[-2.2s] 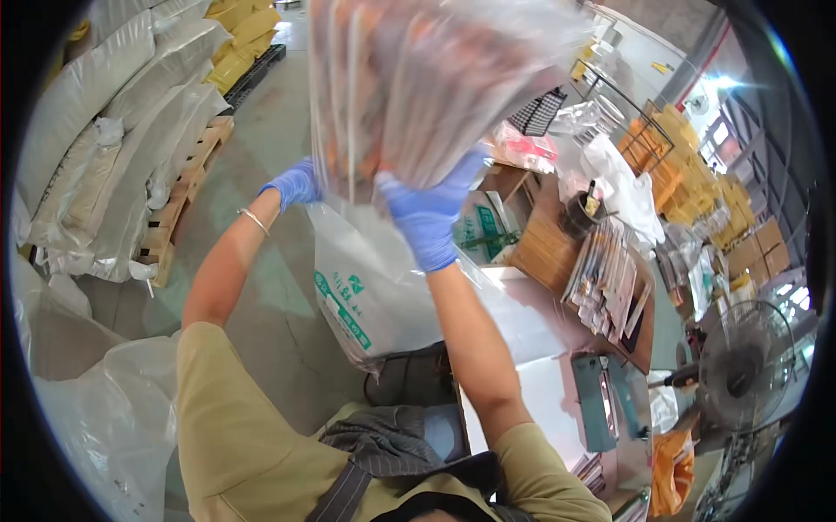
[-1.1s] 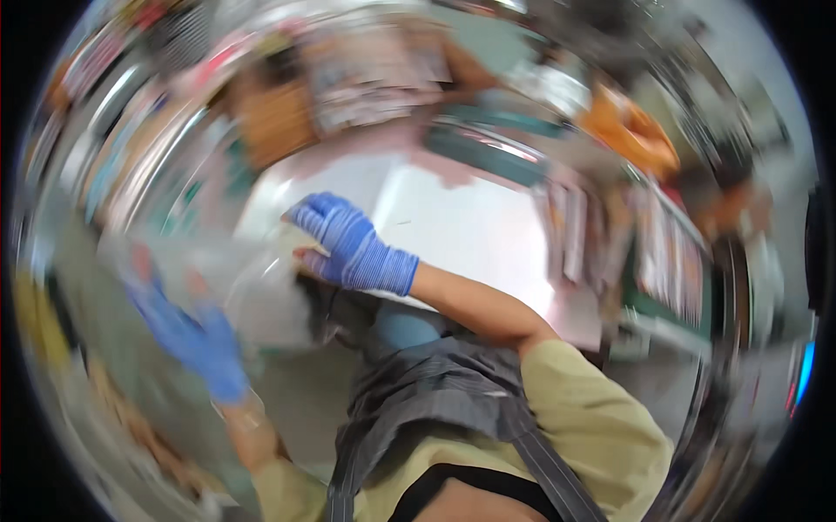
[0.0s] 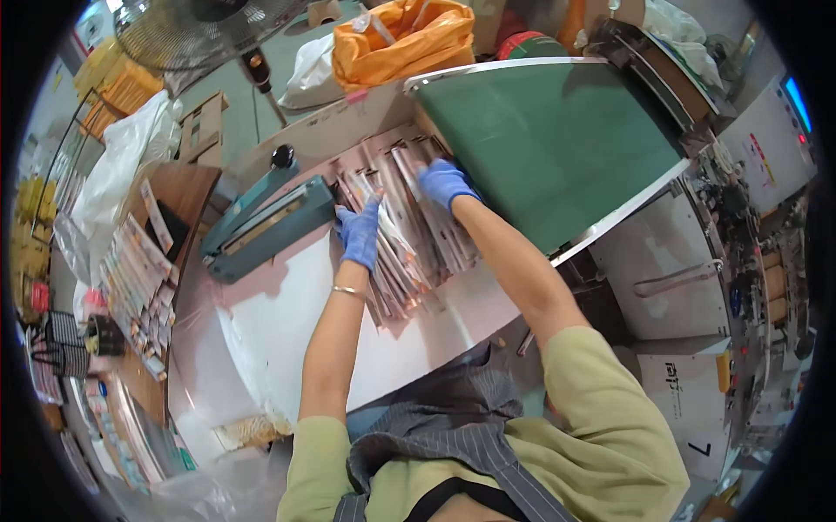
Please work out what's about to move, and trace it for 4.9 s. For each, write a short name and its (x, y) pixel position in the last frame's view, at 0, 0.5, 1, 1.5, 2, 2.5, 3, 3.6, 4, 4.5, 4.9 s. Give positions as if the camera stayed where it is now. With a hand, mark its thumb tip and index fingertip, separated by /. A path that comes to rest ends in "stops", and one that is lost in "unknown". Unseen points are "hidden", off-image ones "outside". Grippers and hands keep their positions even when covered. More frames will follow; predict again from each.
bundle of paper-wrapped chopsticks: (405, 228) (348, 304) (292, 356) (322, 337) (218, 407) (296, 471) (325, 468) (317, 464) (311, 466) (321, 458) (327, 465)
small clear plastic bag: hidden hidden hidden hidden hidden hidden (222, 385) (244, 368) (246, 397) (251, 380) (245, 377)
left hand: (359, 199)/(324, 210) (359, 274)/(343, 252) (369, 356)/(302, 292) (338, 292)/(333, 282) (310, 363)/(211, 273) (307, 376)/(314, 334) (230, 392)/(227, 393) (277, 381)/(274, 379) (231, 409)/(231, 406) (226, 404)/(200, 401) (258, 372)/(252, 363)
right hand: (389, 173)/(415, 159) (358, 253)/(353, 261) (351, 362)/(334, 269) (344, 280)/(334, 278) (306, 360)/(265, 236) (286, 372)/(261, 342) (303, 379)/(309, 383) (289, 392)/(298, 397) (287, 389)/(292, 396) (297, 377)/(300, 384) (298, 377)/(301, 385)

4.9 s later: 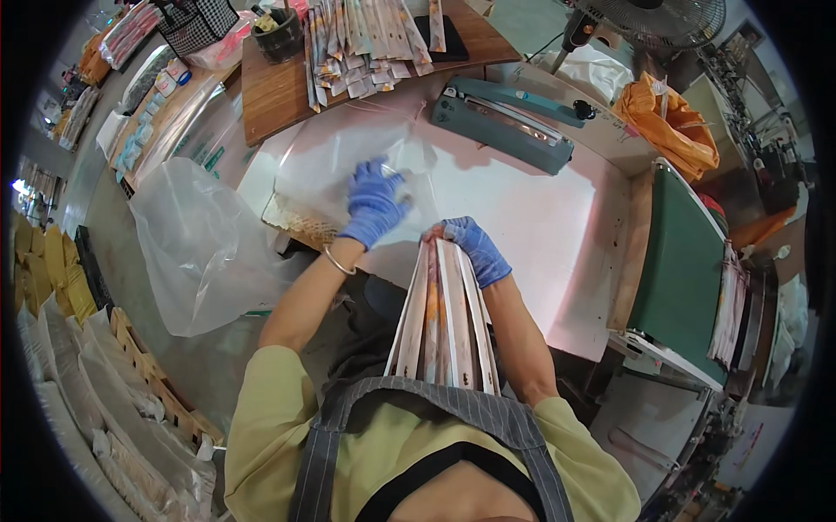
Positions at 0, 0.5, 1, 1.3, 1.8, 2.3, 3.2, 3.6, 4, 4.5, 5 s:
bundle of paper-wrapped chopsticks: (444, 313) (451, 309) (473, 304) (470, 298) (537, 173) (549, 179) (496, 196) (461, 207) stops
small clear plastic bag: (392, 183) (409, 191) (477, 247) (475, 266) (536, 172) (552, 167) (496, 192) (463, 202) stops
small clear plastic bag: hidden hidden hidden hidden hidden hidden hidden (335, 168) (353, 158) stops
left hand: (400, 192)/(402, 181) (428, 229)/(447, 200) (450, 296)/(479, 283) (438, 328)/(467, 322) (476, 74)/(481, 61) (543, 200)/(549, 168) (445, 223)/(436, 216) (322, 188)/(323, 181) (395, 154)/(389, 161) (389, 158)/(388, 160) (401, 167)/(395, 167)
right hand: (445, 230)/(434, 238) (461, 223)/(454, 205) (482, 284)/(491, 270) (482, 337)/(484, 322) (599, 181)/(607, 179) (592, 144)/(599, 140) (579, 125)/(575, 122) (479, 203)/(496, 177) (410, 169)/(411, 176) (405, 159)/(408, 159) (414, 176)/(413, 186)

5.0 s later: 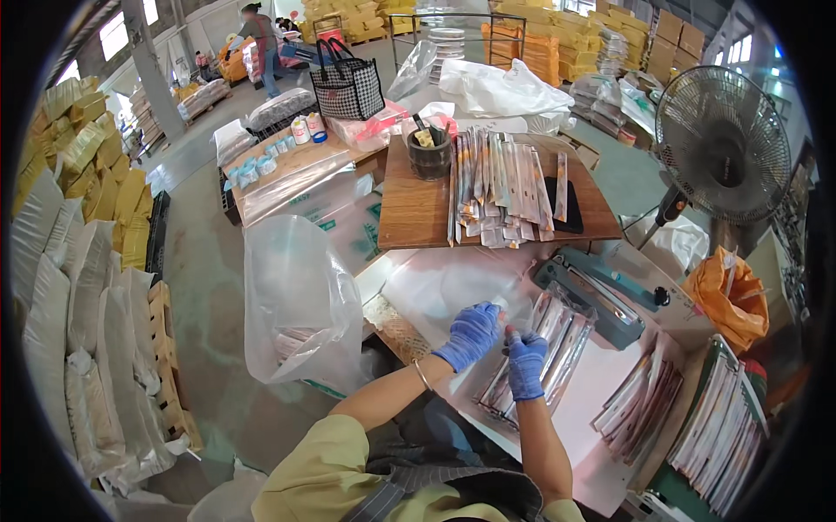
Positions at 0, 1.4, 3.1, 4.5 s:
bundle of paper-wrapped chopsticks: (699, 424) (699, 424) (645, 395) (536, 455)
small clear plastic bag: (481, 298) (572, 333) (572, 333) (531, 340)
left hand: (504, 316)/(498, 313) (590, 376)/(601, 356) (601, 421)/(625, 360) (520, 352)/(515, 339)
right hand: (512, 326)/(507, 334) (636, 375)/(657, 359) (596, 436)/(637, 392) (562, 390)/(547, 383)

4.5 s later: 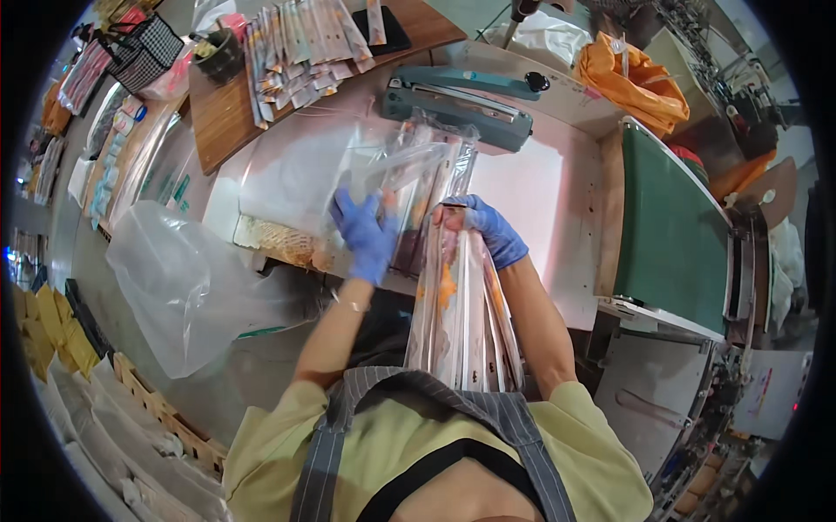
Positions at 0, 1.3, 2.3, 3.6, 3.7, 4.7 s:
large clear plastic sack with green print: (189, 287) (189, 287) (189, 287) (189, 287) (189, 287) (206, 330)
bundle of paper-wrapped chopsticks: (425, 189) (425, 189) (425, 189) (155, 198) (116, 175) hidden
small clear plastic bag: (425, 183) (425, 183) (425, 183) (161, 191) (122, 166) hidden
bundle of paper-wrapped chopsticks: (460, 307) (540, 215) (496, 202) (120, 179) (68, 196) (224, 337)
small clear plastic bag: (385, 183) (532, 234) (499, 191) (120, 172) (66, 191) (224, 337)
teal heat sealer with lever arm: (460, 107) (460, 107) (448, 93) hidden hidden (460, 108)
left hand: (395, 199)/(385, 188) (498, 167)/(510, 153) (496, 151)/(492, 148) (185, 217)/(151, 179) (158, 218)/(134, 187) (130, 282)/(123, 267)
right hand: (457, 222)/(439, 220) (578, 249)/(577, 239) (512, 49)/(518, 40) (238, 225)/(248, 144) (190, 225)/(193, 142) (263, 317)/(256, 312)

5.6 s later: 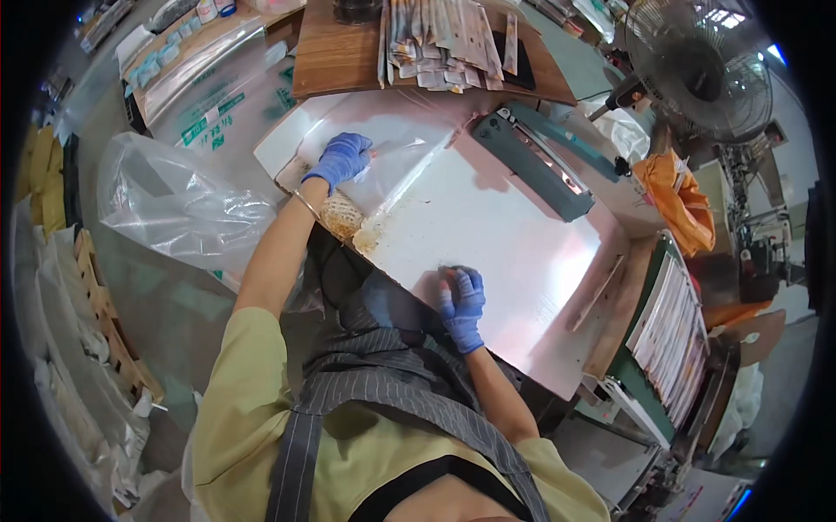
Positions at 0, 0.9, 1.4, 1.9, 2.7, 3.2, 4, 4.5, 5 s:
bundle of paper-wrapped chopsticks: (669, 337) (669, 337) (669, 337) (632, 324) (577, 264) (549, 272) (573, 290) (474, 335) (475, 308)
small clear plastic bag: (385, 163) (427, 166) (448, 174) (439, 195) (439, 195) (439, 195) (439, 195) (445, 192) (469, 263)
left hand: (376, 162)/(368, 156) (431, 187)/(439, 159) (415, 186)/(432, 167) (562, 272)/(573, 241) (596, 242)/(575, 218) (574, 256)/(564, 248) (573, 311)/(600, 261) (457, 220)/(454, 207) (452, 317)/(486, 315)
right hand: (449, 283)/(453, 271) (450, 213)/(454, 215) (494, 190)/(535, 182) (689, 366)/(694, 372) (615, 262)/(622, 267) (587, 267)/(571, 254) (592, 286)/(621, 249) (509, 266)/(492, 257) (438, 325)/(441, 311)

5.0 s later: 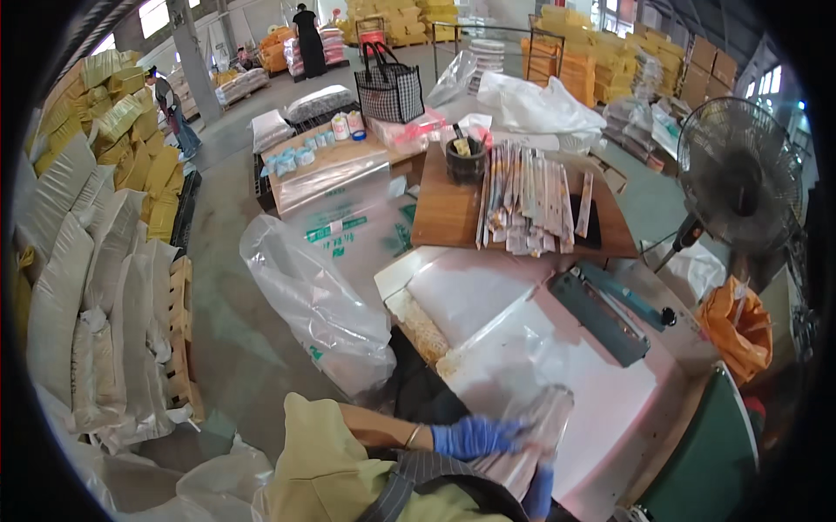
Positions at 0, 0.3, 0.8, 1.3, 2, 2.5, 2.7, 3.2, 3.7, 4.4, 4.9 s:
bundle of paper-wrapped chopsticks: (529, 437) (544, 434) (618, 367) (627, 412) (577, 356) (565, 364) (561, 368) (536, 366) (533, 374) stops
small clear plastic bag: (533, 398) (548, 415) (621, 362) (629, 409) (571, 358) (569, 364) (567, 368) (539, 364) stops
small clear plastic bag: hidden hidden hidden hidden hidden hidden (474, 293) (478, 298) (512, 307) (522, 309) (598, 321)
teal heat sealer with lever arm: (601, 316) (601, 316) (601, 316) (601, 316) (610, 294) (605, 309) stops
left hand: (504, 435)/(532, 436) (505, 450)/(534, 459) (630, 293)/(634, 290) (630, 404)/(630, 396) (591, 326)/(591, 321) (529, 381)/(522, 367) (504, 307)/(503, 302) (488, 297)/(481, 296) (511, 288)/(508, 286) (502, 311)/(514, 286) (553, 335)/(592, 351)
right hand: (493, 450)/(499, 439) (526, 446)/(541, 432) (687, 400)/(690, 404) (656, 422)/(668, 412) (668, 291)/(666, 287) (664, 323)/(664, 318) (621, 340)/(646, 337) (536, 383)/(553, 366) (537, 327)/(533, 334) (539, 323)/(551, 308) (577, 417)/(596, 412)

